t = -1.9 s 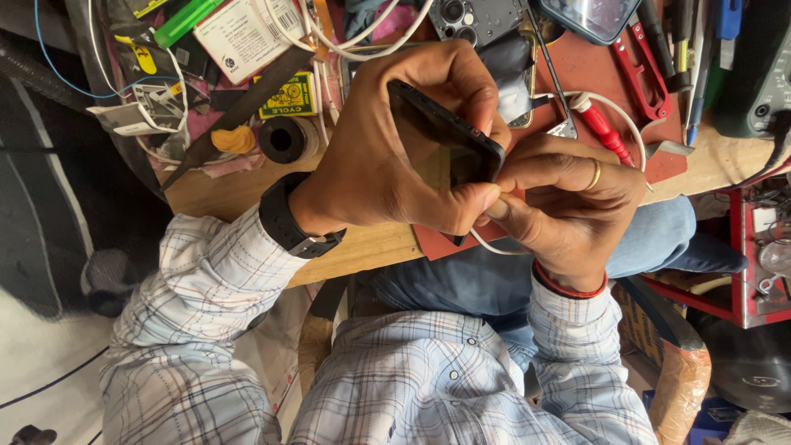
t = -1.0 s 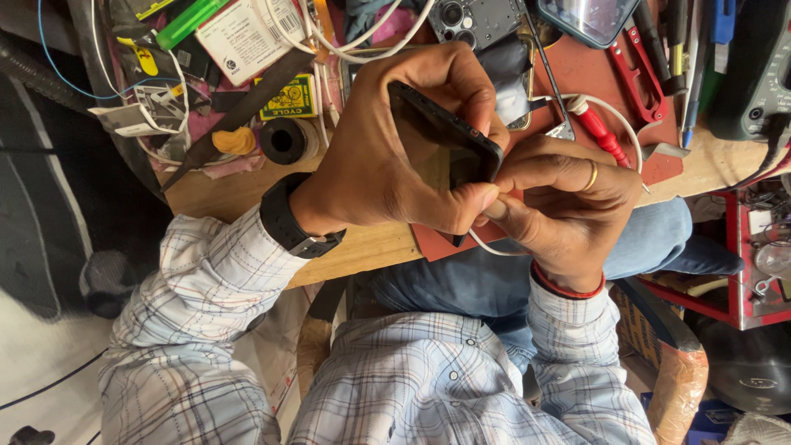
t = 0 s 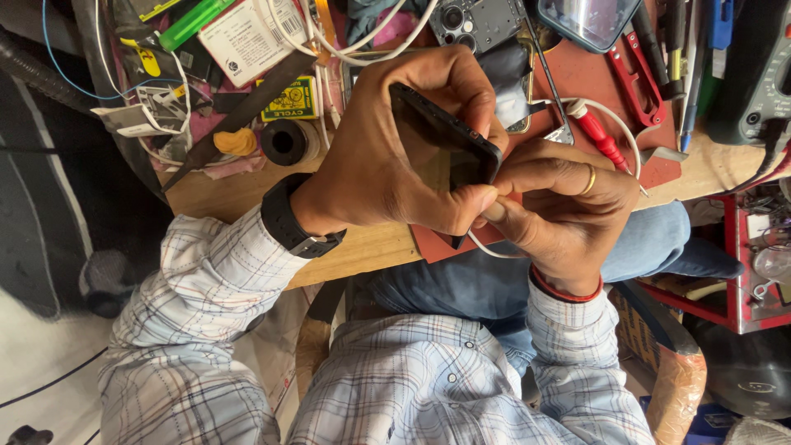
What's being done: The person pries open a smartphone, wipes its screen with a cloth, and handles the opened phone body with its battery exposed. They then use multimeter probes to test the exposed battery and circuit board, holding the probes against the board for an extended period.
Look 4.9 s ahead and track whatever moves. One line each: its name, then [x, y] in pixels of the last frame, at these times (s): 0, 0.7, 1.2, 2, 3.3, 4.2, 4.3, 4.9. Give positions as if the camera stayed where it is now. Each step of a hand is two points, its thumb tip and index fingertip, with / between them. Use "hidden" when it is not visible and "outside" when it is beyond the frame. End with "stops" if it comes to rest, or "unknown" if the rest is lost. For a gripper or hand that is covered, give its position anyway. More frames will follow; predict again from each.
black smartphone: [445, 152] [445, 144] [445, 140] [452, 133] [459, 126] [476, 109] [482, 108] [482, 81]
left hand: [483, 198]/[467, 134] [484, 190]/[468, 123] [484, 186]/[468, 115] [495, 179]/[475, 113] [502, 171]/[477, 111] [517, 153]/[490, 92] [522, 142]/[491, 81] [527, 29]/outside
right hand: [484, 200]/[501, 191] [484, 195]/[501, 183] [484, 192]/[501, 179] [493, 184]/[508, 177] [502, 180]/[514, 170] [519, 165]/[532, 155] [523, 159]/[534, 149] [512, 176]/[524, 143]

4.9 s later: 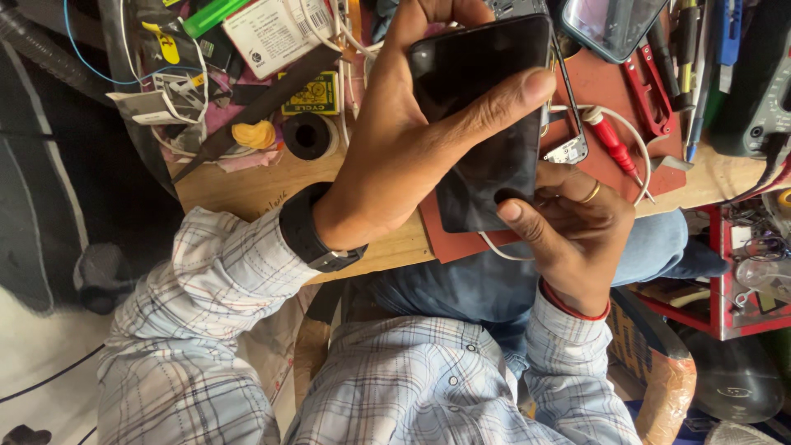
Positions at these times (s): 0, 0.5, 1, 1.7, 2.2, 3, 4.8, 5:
black smartphone: [484, 124] [503, 121] [490, 108] [473, 96] [472, 93] [452, 84] [468, 94] [506, 93]
clear plastic spray bottle: [761, 273] [761, 273] [761, 273] [761, 273] [761, 273] [761, 273] outside [775, 321]
left hand: [529, 92]/[480, 45] [493, 116]/[492, 33] [432, 140]/[484, 6] [357, 84]/outside [379, 52]/[493, 39] [385, 26]/[510, 52] [415, 59]/[508, 67] [447, 53]/[560, 70]
right hand: [505, 205]/[518, 176] [510, 202]/[522, 181] [500, 198]/[513, 168] [494, 200]/[505, 155] [495, 193]/[506, 148] outside outside outside

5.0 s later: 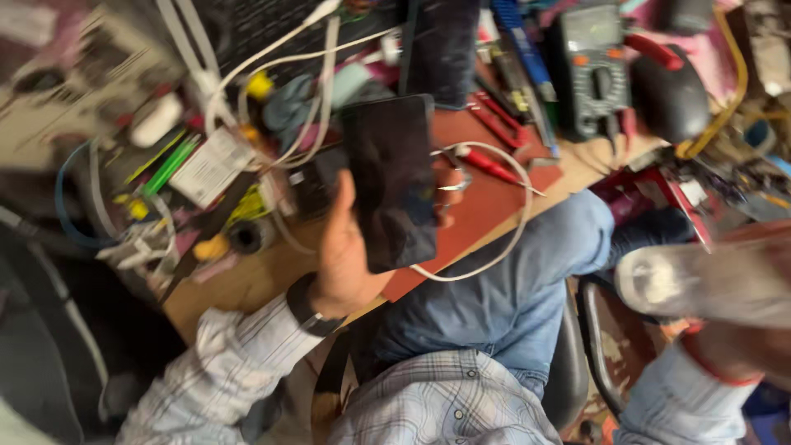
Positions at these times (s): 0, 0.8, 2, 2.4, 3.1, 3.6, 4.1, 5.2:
black smartphone: [391, 183] [386, 175] [367, 182] [309, 189] [320, 158] [132, 145] [153, 179] [316, 209]
blue-grey cloth: [289, 109] [289, 109] [289, 109] [289, 109] [289, 109] [289, 109] [283, 104] [247, 176]
clear plastic spray bottle: [704, 279] [490, 244] [619, 241] hidden hidden hidden [742, 238] [742, 238]
left hand: [339, 172]/[423, 157] [326, 174]/[422, 165] [306, 175]/[390, 158] [258, 159]/[336, 164] [265, 162]/[351, 137] [78, 200]/[170, 141] [77, 224]/[184, 154] [243, 207]/[308, 177]
right hand: [678, 250]/outside [431, 266]/[456, 190] [567, 251]/[700, 184] unknown

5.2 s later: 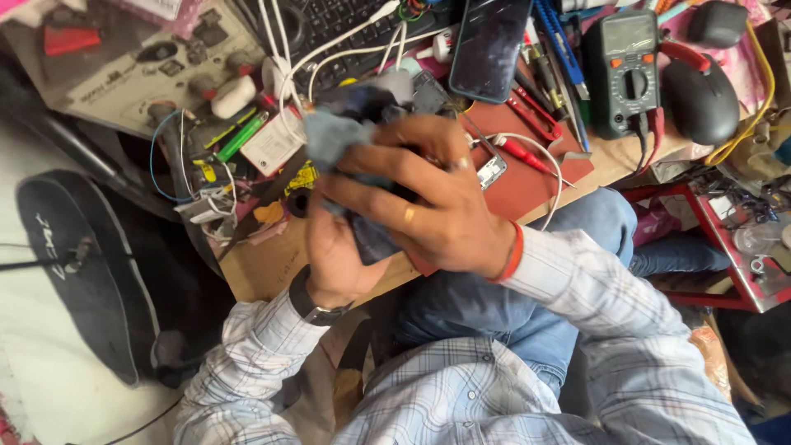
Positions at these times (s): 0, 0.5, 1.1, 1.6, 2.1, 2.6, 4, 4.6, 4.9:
black smartphone: [374, 179] [344, 174] [351, 141] [334, 146] [332, 144] [330, 144] [333, 156] [343, 140] [387, 165]
blue-grey cloth: [336, 136] [355, 89] [346, 213] [354, 224] [336, 196] [360, 204] [341, 179] [389, 199] [400, 115]
left hand: [314, 173]/[371, 150] [264, 180]/[352, 121] [263, 178]/[361, 126] [244, 179]/[355, 124] [239, 181]/[370, 132] [266, 197]/[363, 129] [260, 211]/[363, 153] [266, 178]/[366, 123] [295, 168]/[392, 123]
right hand: [377, 225]/[343, 192] [386, 181]/[355, 140] [361, 216]/[315, 176] [382, 237]/[338, 207] [360, 222]/[324, 189] [376, 215]/[361, 203] [349, 208]/[323, 164] [388, 219]/[381, 203] [400, 180]/[395, 141]

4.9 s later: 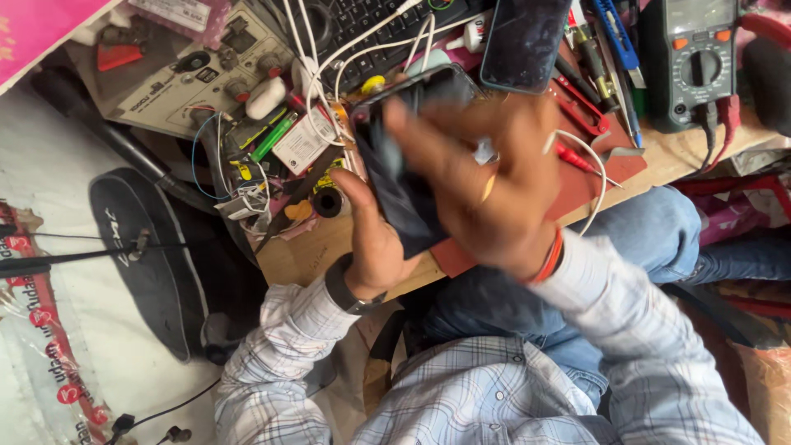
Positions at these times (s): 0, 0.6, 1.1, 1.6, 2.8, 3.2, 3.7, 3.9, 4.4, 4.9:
black smartphone: [408, 167] [374, 138] [403, 155] [404, 155] [424, 149] [410, 156] [399, 162] [394, 161] [388, 158] [402, 182]
blue-grey cloth: [398, 130] [397, 228] [445, 140] [456, 252] [414, 244] [440, 264] [464, 249] [444, 260] [432, 240] [419, 112]
left hand: [316, 171]/[414, 123] [313, 148]/[421, 127] [337, 149]/[436, 147] [329, 156]/[443, 133] [361, 157]/[454, 153] [349, 155]/[441, 152] [331, 156]/[446, 158] [331, 156]/[445, 161] [333, 167]/[429, 149] [342, 173]/[419, 152]
right hand: [415, 187]/[406, 149] [411, 230]/[360, 205] [437, 206]/[409, 186] [483, 266]/[455, 255] [429, 279]/[409, 256] [449, 288]/[428, 265] [474, 263]/[455, 254] [459, 289]/[441, 270] [429, 252]/[408, 222] [480, 115]/[436, 90]

